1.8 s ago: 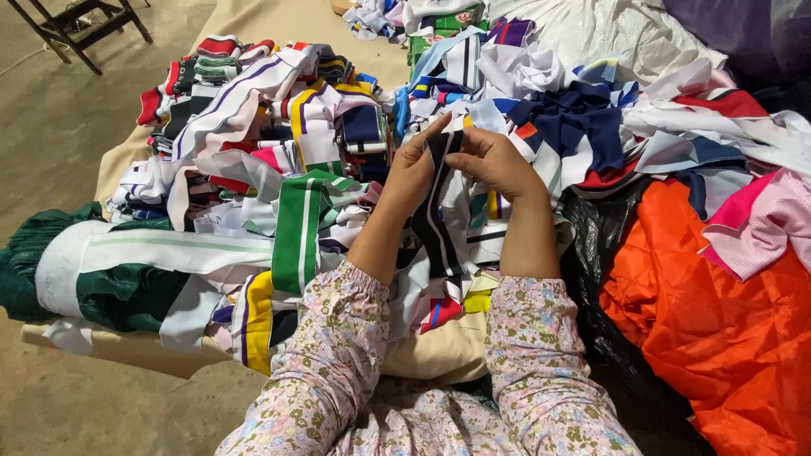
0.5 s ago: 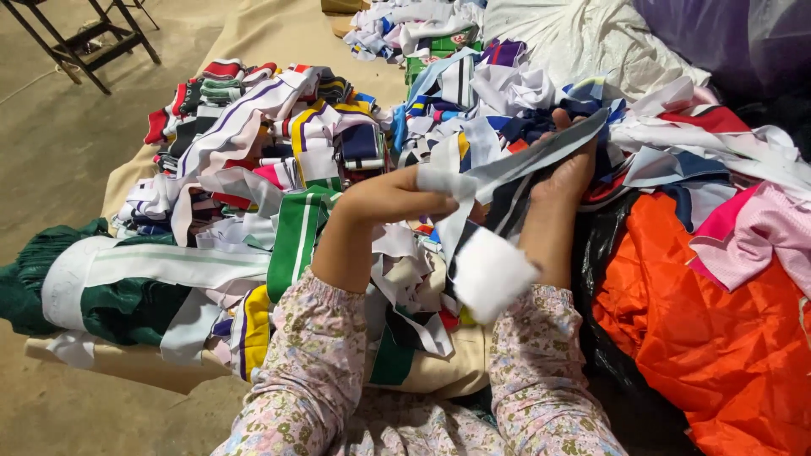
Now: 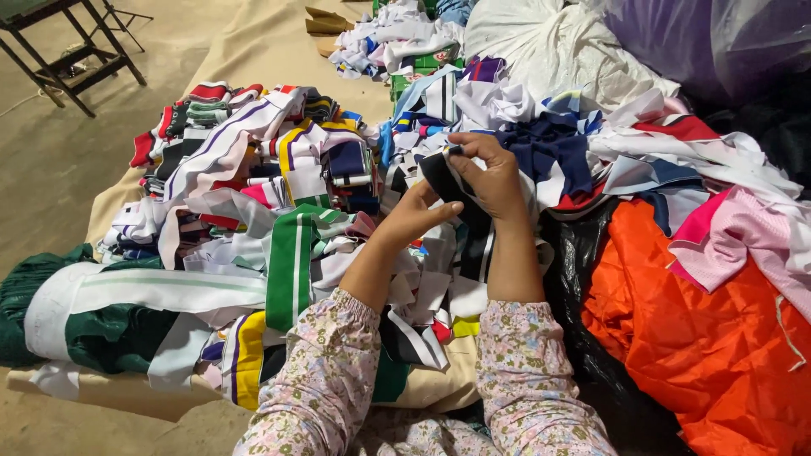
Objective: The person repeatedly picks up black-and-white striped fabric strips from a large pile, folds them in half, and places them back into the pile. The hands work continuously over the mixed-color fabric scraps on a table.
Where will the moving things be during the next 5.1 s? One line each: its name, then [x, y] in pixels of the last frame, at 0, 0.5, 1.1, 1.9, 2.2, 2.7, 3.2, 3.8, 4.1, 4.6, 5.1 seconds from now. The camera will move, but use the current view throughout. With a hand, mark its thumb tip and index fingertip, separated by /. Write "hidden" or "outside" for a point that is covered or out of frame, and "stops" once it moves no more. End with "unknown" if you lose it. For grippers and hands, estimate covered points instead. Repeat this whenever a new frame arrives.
black-and-white striped fabric strip: [464, 205] [460, 199] [450, 203] [446, 203] [444, 205] [446, 207] [444, 206] [442, 210] [440, 213] [427, 216] [424, 212]
left hand: [465, 210]/[463, 177] [442, 200]/[449, 214] [432, 189]/[449, 188] [427, 186]/[441, 185] [427, 185]/[439, 187] [400, 180]/[412, 158] [402, 180]/[414, 166] [425, 185]/[430, 194] [415, 177]/[422, 189] [402, 181]/[411, 187] [409, 180]/[421, 182]
right hand: [447, 159]/[457, 162] [499, 125]/[486, 139] [476, 133]/[463, 137] [474, 137]/[460, 132] [474, 139]/[459, 133] [465, 144]/[453, 139] [468, 144]/[464, 151] [449, 155]/[447, 155] [443, 161]/[444, 162] [426, 188]/[425, 186] [427, 188]/[428, 190]

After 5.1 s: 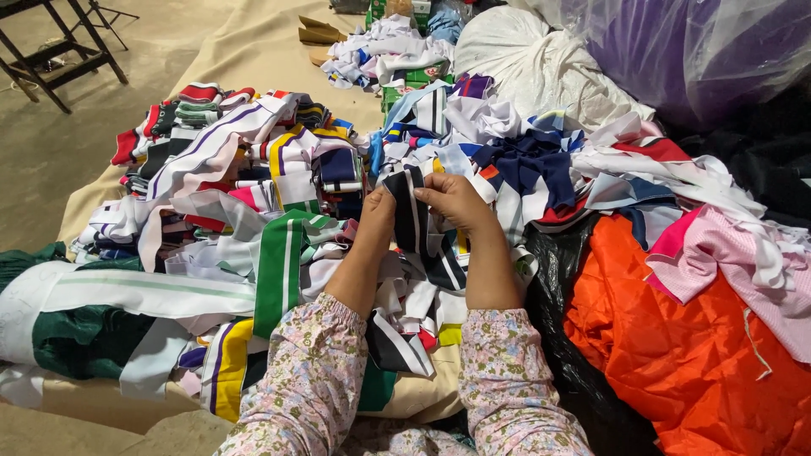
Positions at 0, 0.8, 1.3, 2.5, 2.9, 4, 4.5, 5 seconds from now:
left hand: [399, 186]/[411, 188] [400, 181]/[417, 180] [406, 191]/[423, 183] [406, 196]/[409, 186] [409, 190]/[415, 188] [404, 188]/[424, 197] [398, 188]/[409, 186] [400, 188]/[414, 190]
right hand: [417, 194]/[418, 196] [416, 193]/[422, 180] [426, 183]/[420, 174] [440, 170]/[439, 176] [413, 191]/[413, 189] [418, 181]/[419, 189] [408, 207]/[404, 158] [415, 205]/[405, 192]

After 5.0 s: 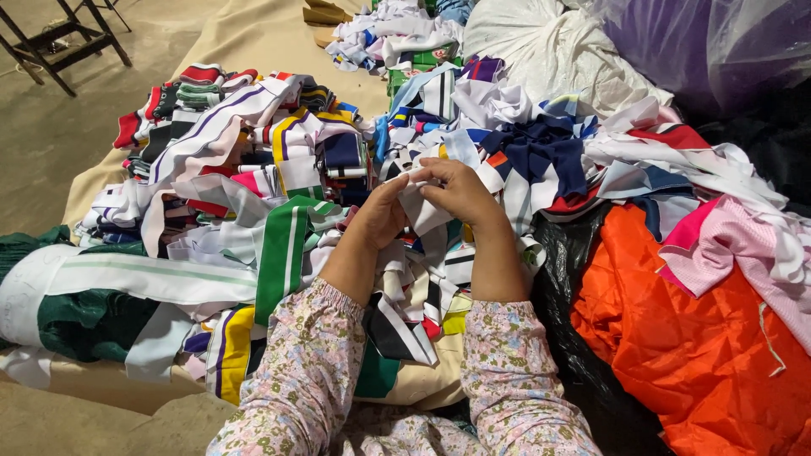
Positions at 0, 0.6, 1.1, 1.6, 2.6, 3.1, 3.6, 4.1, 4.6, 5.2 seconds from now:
left hand: [407, 174]/[421, 176] [429, 193]/[435, 195] [414, 176]/[422, 181] [421, 186]/[426, 180] [415, 194]/[406, 147] [403, 190]/[383, 136] [405, 197]/[390, 135] [414, 178]/[418, 176] [421, 185]/[425, 171] [417, 182]/[396, 148]
right hand: [422, 191]/[412, 177] [447, 156]/[442, 162] [434, 184]/[428, 192] [448, 163]/[444, 172] [443, 160]/[438, 160] [430, 172]/[422, 183] [415, 186]/[419, 196] [420, 172]/[417, 166] [434, 151]/[424, 162] [429, 179]/[420, 141]

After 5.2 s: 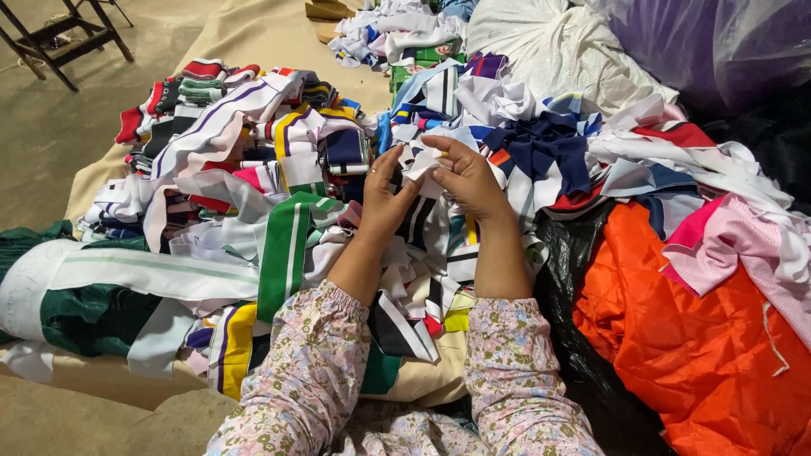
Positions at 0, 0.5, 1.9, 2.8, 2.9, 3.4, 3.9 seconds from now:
black-and-white striped fabric strip: [419, 205] [414, 205] [415, 201] [444, 204] [448, 205] [467, 212] [432, 214]
left hand: [419, 179]/[399, 145] [411, 170]/[416, 163] [404, 168]/[400, 141] [444, 265]/[466, 252] [444, 263]/[463, 258] [448, 228]/[451, 232] [431, 194]/[429, 213]
right hand: [431, 176]/[422, 138] [420, 181]/[426, 142] [420, 159]/[424, 145] [482, 129]/[483, 127] [503, 126]/[498, 124] [511, 134]/[509, 132] [442, 153]/[443, 146]

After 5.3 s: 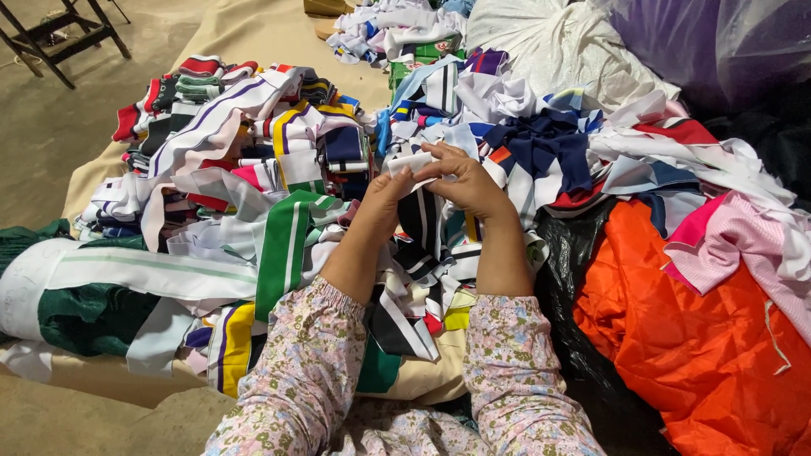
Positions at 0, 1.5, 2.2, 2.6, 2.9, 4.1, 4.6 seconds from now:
left hand: [412, 166]/[420, 170] [441, 190]/[444, 202] [416, 174]/[421, 192] [412, 178]/[416, 193] [411, 172]/[418, 186] [413, 164]/[418, 164] [427, 179]/[431, 181]
right hand: [423, 184]/[414, 174] [424, 160]/[424, 150] [435, 163]/[429, 147] [432, 166]/[425, 149] [421, 170]/[417, 154] [423, 172]/[422, 157] [428, 151]/[431, 138]

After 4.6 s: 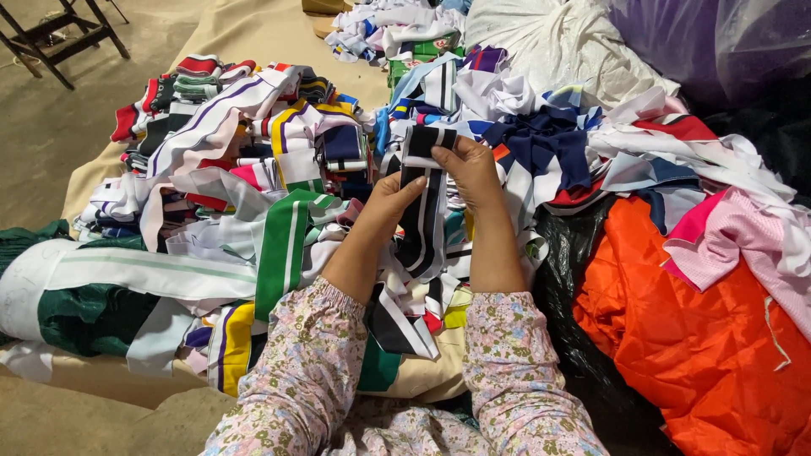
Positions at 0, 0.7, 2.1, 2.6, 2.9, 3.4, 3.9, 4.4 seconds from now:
left hand: [427, 176]/[431, 178] [413, 194]/[450, 182] [411, 175]/[420, 184] [414, 178]/[417, 193] [414, 170]/[420, 181] [390, 162]/[414, 172] [413, 172]/[418, 169] [439, 195]/[442, 191]
right hand: [428, 148]/[430, 135] [447, 154]/[444, 152] [432, 156]/[431, 145] [419, 167]/[418, 154] [419, 176]/[413, 158] [426, 179]/[419, 164] [434, 152]/[428, 152] [440, 136]/[440, 130]

